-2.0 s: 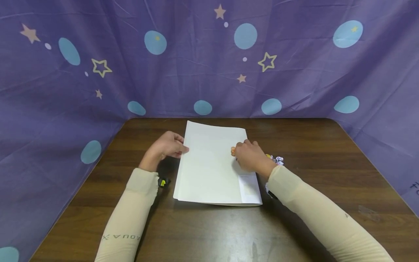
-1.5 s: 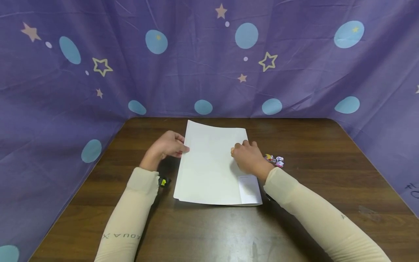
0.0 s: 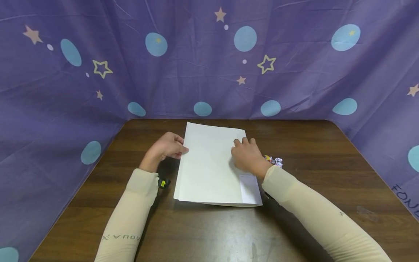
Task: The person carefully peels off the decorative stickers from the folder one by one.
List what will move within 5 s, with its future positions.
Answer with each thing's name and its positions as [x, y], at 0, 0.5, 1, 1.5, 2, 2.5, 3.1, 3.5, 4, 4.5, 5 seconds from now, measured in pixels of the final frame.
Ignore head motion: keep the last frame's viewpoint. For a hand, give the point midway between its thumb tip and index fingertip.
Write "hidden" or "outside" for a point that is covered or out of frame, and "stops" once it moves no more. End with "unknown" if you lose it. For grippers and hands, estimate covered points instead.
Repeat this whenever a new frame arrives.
right hand: [233, 156] [233, 154] [242, 156] [255, 155] [259, 162] [258, 164] [258, 163] [254, 159] [241, 156] [237, 154] [237, 154]

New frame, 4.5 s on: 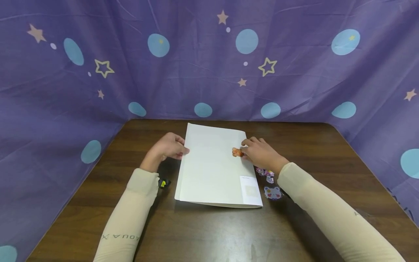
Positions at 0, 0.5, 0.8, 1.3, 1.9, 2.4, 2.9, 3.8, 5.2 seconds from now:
orange bear sticker: [238, 152] [237, 152] [237, 152] [238, 149] [248, 150] [261, 155] [261, 156] [261, 155] hidden
right hand: [238, 155] [237, 155] [237, 153] [237, 151] [250, 153] [262, 158] [264, 161] [262, 159] [239, 156]

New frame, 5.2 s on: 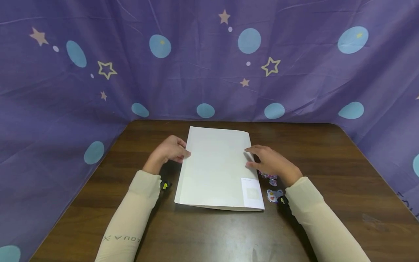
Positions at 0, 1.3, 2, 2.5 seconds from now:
left hand: [184, 152] [182, 161] stops
right hand: [242, 158] [240, 164] [239, 166] [238, 168]

